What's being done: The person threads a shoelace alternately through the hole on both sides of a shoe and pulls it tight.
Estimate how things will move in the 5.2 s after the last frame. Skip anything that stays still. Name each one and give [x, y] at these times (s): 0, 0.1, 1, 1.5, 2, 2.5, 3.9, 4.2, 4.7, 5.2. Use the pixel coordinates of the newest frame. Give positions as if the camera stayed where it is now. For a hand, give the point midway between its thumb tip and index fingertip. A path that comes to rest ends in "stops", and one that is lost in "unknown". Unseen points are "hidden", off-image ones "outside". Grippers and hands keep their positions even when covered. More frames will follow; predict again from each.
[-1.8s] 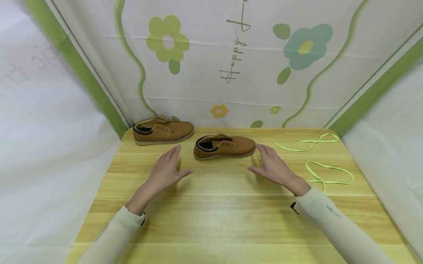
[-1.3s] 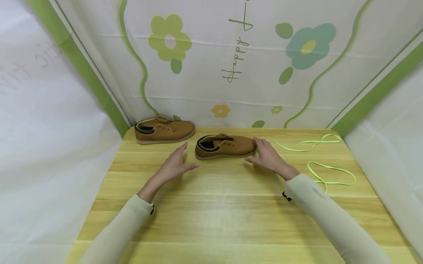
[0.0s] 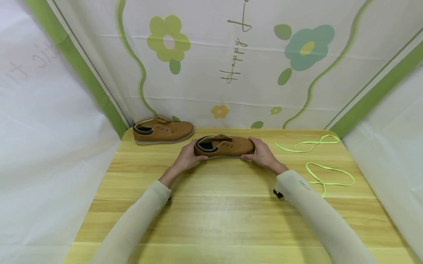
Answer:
brown leather shoe: [225, 147] [225, 147] [223, 159] [220, 172] [220, 178] stops
left hand: [204, 150] [204, 149] [201, 161] [197, 174] [196, 181] [195, 178] [218, 176] [220, 176] [223, 179] [223, 179]
right hand: [246, 147] [246, 147] [247, 161] [245, 175] [245, 181] [247, 182] [305, 206] [312, 210] [307, 205] [288, 195]

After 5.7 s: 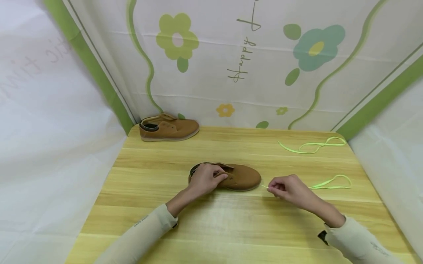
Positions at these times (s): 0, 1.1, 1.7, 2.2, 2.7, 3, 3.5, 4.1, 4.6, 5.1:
neon green shoelace: [329, 183] [310, 182] [309, 182] [307, 182] [306, 183] [304, 183] [301, 182] [265, 192] [252, 196] [243, 195]
right hand: [269, 193] [237, 189] [234, 186] [233, 182] [231, 184] [230, 184] [230, 183] [248, 164] [271, 150] [299, 142]

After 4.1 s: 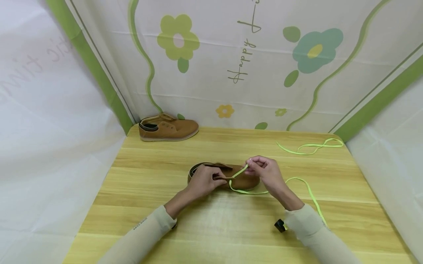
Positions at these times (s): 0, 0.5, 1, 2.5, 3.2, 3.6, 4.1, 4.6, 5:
neon green shoelace: [264, 192] [251, 196] [243, 195] [248, 173] [247, 176] [244, 176] [237, 177] [235, 184] [235, 186]
left hand: [226, 183] [226, 183] [226, 183] [228, 178] [225, 164] [227, 166] [227, 164] stops
right hand: [247, 164] [270, 151] [297, 143] [311, 142] [280, 152] [263, 159] [245, 165] [235, 169] [232, 172]

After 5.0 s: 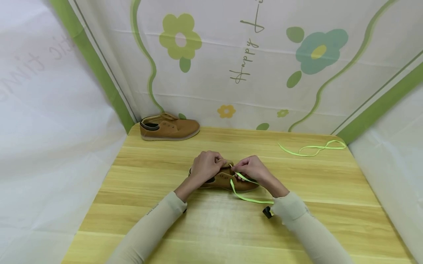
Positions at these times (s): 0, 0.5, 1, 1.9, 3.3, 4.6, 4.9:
neon green shoelace: [236, 187] [236, 188] [236, 189] [236, 188] [235, 176] stops
right hand: [233, 173] [232, 172] [232, 169] [228, 167] [273, 151] [303, 158] [305, 158]

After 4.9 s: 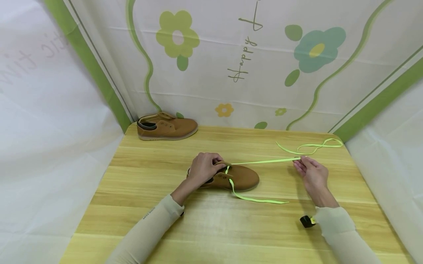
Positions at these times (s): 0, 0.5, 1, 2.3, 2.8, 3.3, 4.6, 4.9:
neon green shoelace: [234, 172] [233, 171] [234, 171] [237, 189] [235, 190] stops
left hand: [225, 166] [226, 166] [221, 161] [222, 177] [222, 178] [222, 179] stops
right hand: [303, 157] [298, 151] [274, 159] [233, 186] [228, 186] [227, 181] stops

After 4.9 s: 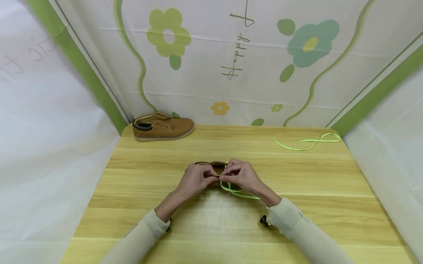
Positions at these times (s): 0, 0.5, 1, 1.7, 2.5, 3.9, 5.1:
neon green shoelace: [231, 189] [231, 187] [231, 180] [229, 174] [230, 172] [230, 171] [227, 174]
right hand: [220, 179] [223, 173] [237, 156] [248, 146] [277, 133] [273, 145] [214, 199]

